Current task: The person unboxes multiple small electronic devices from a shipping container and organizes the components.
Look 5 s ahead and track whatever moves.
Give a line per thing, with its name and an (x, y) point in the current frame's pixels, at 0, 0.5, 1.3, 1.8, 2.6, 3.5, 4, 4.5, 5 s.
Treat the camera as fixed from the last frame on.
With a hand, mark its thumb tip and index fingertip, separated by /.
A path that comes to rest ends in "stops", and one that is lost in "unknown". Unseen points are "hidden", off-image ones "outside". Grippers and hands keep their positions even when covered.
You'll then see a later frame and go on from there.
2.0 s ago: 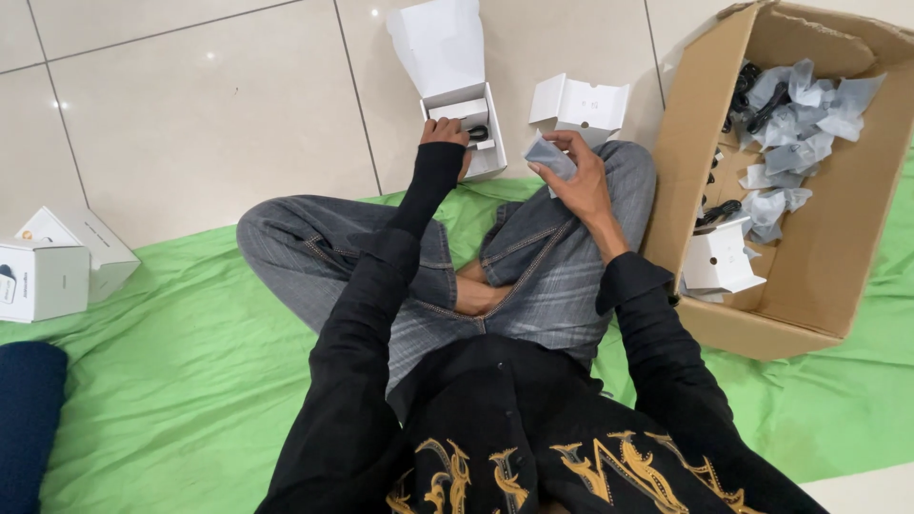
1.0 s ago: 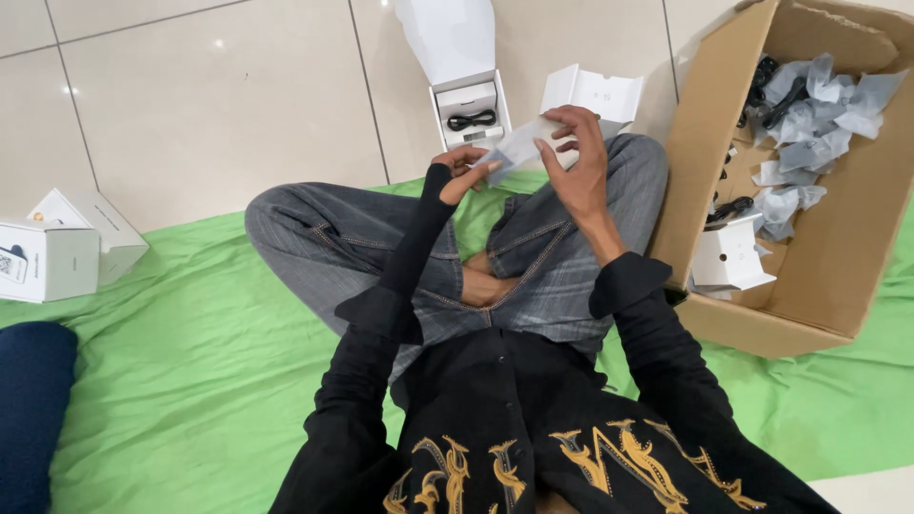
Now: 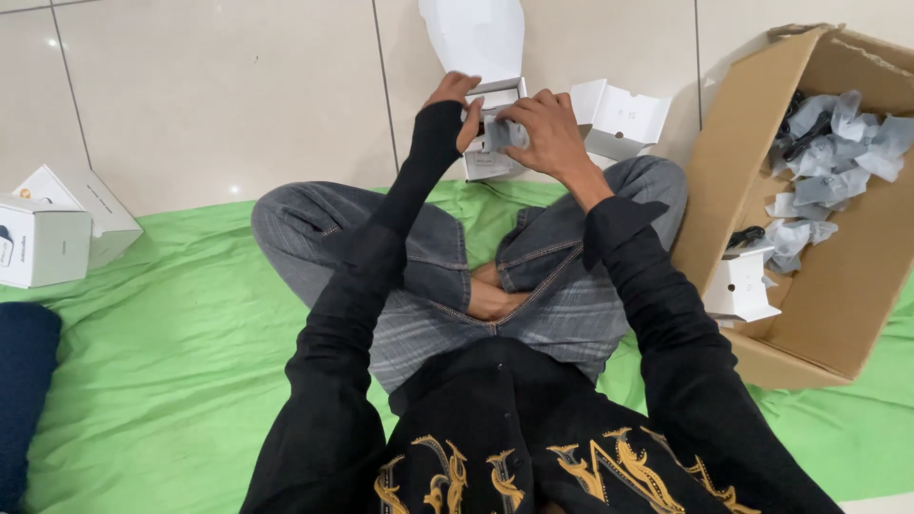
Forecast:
white folded cardboard insert: (621, 117) (621, 117) (621, 117) (619, 112) (482, 99) (485, 105) (487, 116) (488, 122) hidden
left hand: (483, 104)/(480, 91) (496, 135)/(490, 71) (485, 129)/(491, 77) (491, 133)/(487, 69) (453, 134)/(441, 72) (460, 120)/(427, 81) (463, 103)/(453, 70) (418, 38)/(447, 58) (460, 76)/(469, 80)
right hand: (505, 153)/(501, 120) (503, 135)/(499, 105) (533, 131)/(532, 99) (636, 142)/(664, 78) (516, 118)/(501, 46) (508, 94)/(515, 55) (513, 100)/(517, 75) (553, 41)/(524, 49) (537, 64)/(513, 81)

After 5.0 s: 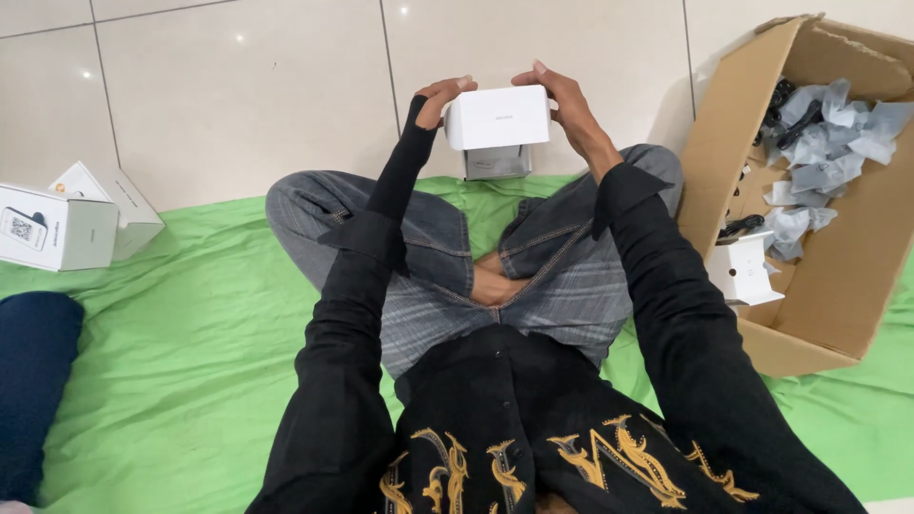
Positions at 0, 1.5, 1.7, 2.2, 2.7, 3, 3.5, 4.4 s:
white product box with hinged lid: (497, 128) (494, 92) (494, 101) (495, 107) (491, 111) (491, 109) (492, 108) (495, 87)
left hand: (461, 82)/(472, 86) (490, 114)/(452, 60) (491, 132)/(448, 81) (482, 163)/(456, 132) (481, 157)/(450, 117) (477, 152)/(450, 120) (481, 168)/(462, 93) (468, 144)/(472, 95)
right hand: (536, 67)/(514, 85) (506, 108)/(528, 53) (507, 117)/(530, 69) (521, 150)/(537, 118) (519, 153)/(535, 99) (516, 156)/(535, 101) (516, 167)/(520, 93) (521, 137)/(519, 90)

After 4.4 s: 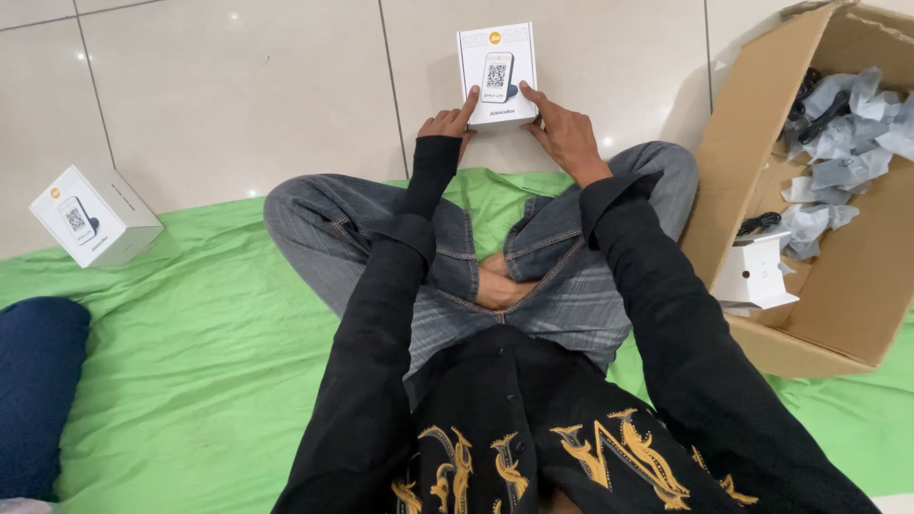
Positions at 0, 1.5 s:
white product box with hinged lid: (497, 77) (62, 242)
left hand: (471, 136)/(474, 86) (115, 244)/(57, 243)
right hand: (525, 129)/(522, 80) (171, 242)/(138, 226)

